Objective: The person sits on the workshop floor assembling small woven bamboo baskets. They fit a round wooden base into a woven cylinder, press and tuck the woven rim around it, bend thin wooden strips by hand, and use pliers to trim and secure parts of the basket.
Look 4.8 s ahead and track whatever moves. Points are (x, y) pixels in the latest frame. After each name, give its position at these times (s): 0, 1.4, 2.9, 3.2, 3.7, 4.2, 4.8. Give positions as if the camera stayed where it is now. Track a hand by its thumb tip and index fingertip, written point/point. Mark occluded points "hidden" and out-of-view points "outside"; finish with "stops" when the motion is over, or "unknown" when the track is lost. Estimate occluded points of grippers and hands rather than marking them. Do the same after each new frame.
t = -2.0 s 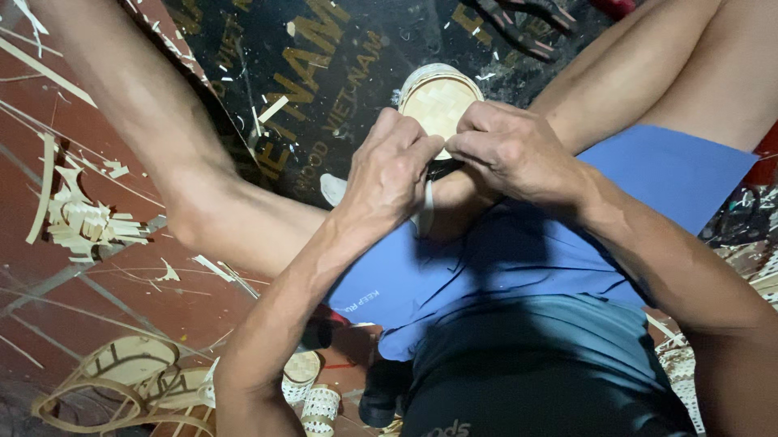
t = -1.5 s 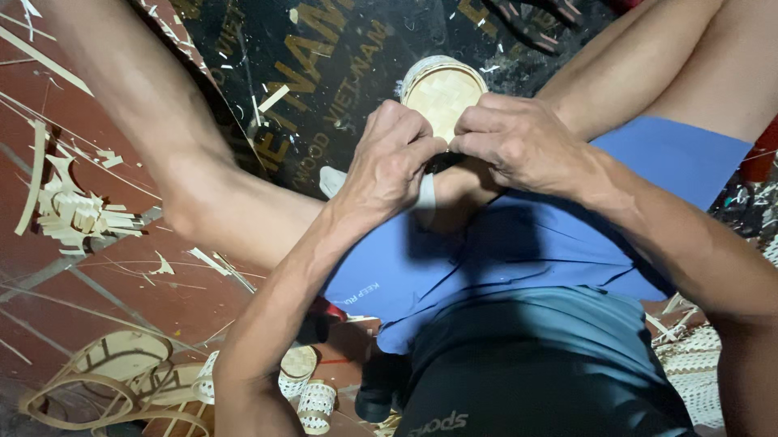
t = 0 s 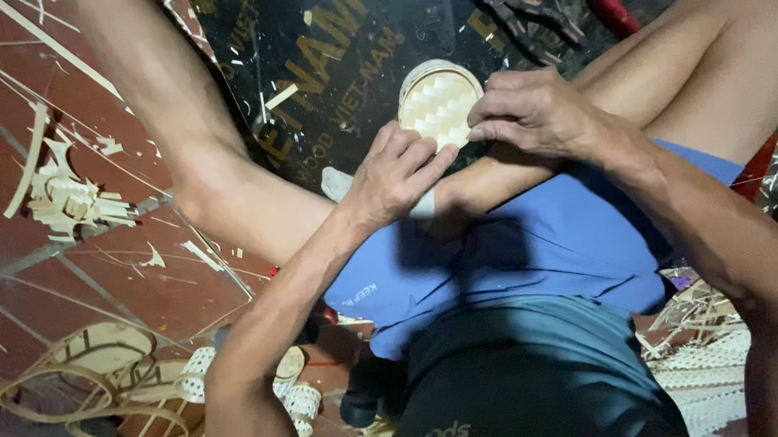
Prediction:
small woven bamboo basket with round base: (439, 104) (437, 95) (411, 34) (410, 35) (409, 34) (410, 27) (412, 22)
dark metal pliers: (520, 22) (520, 22) (520, 37) (477, 98) (509, 59) (479, 47) (458, 82)
left hand: (432, 173)/(452, 146) (437, 157)/(449, 134) (424, 111)/(424, 80) (423, 112)/(425, 81) (412, 114)/(418, 84) (387, 109)/(405, 77) (387, 103)/(403, 71)
right hand: (475, 134)/(474, 121) (461, 126)/(470, 119) (516, 76)/(530, 4) (485, 111)/(491, 49) (496, 83)/(514, 14) (496, 79)/(493, 13) (483, 109)/(478, 44)

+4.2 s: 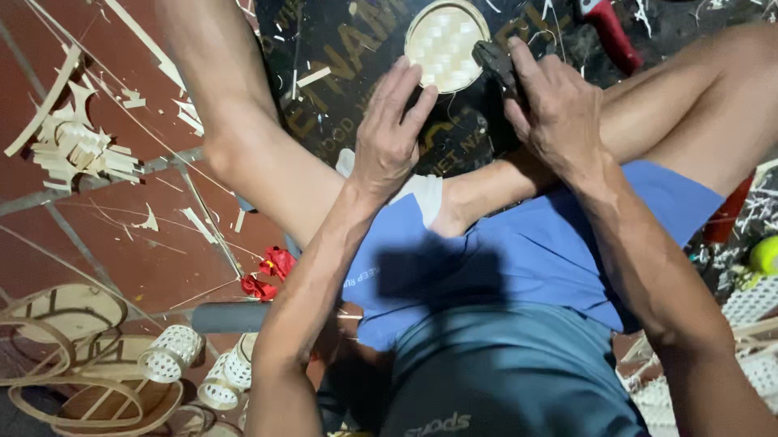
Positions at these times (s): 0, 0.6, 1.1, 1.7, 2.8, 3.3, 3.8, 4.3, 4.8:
small woven bamboo basket with round base: (446, 46) (449, 42) (454, 56) (454, 92) (471, 168) (478, 165) (476, 160) (488, 147) (504, 149)
dark metal pliers: (503, 73) (480, 100) (509, 41) hidden (528, 64) stops
left hand: (411, 115)/(435, 88) (412, 111)/(433, 83) (421, 73)/(403, 43) (434, 54)/(432, 30) (473, 209)/(467, 193) (474, 194)/(464, 169) (469, 191)/(467, 171) (474, 165)/(470, 140) (502, 167)/(494, 149)
right hand: (511, 106)/(518, 47) (497, 131)/(502, 70) (511, 55)/(521, 28) (464, 42)/(470, 32) (500, 202)/(502, 188) (502, 190)/(512, 176) (503, 195)/(516, 167) (512, 162)/(532, 149) (527, 164)/(539, 142)

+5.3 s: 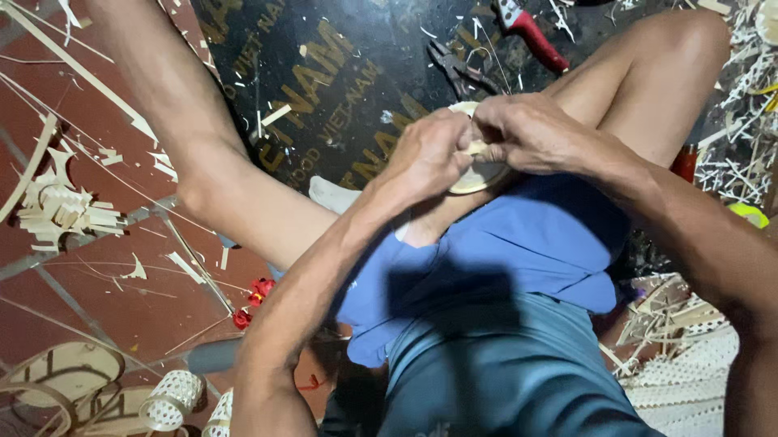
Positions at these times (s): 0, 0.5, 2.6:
small woven bamboo basket with round base: (474, 148) (458, 153) (437, 76)
left hand: (465, 155)/(456, 142) (449, 166)/(446, 149) (238, 197)/(218, 194)
right hand: (483, 155)/(490, 133) (473, 170)/(482, 145) unknown

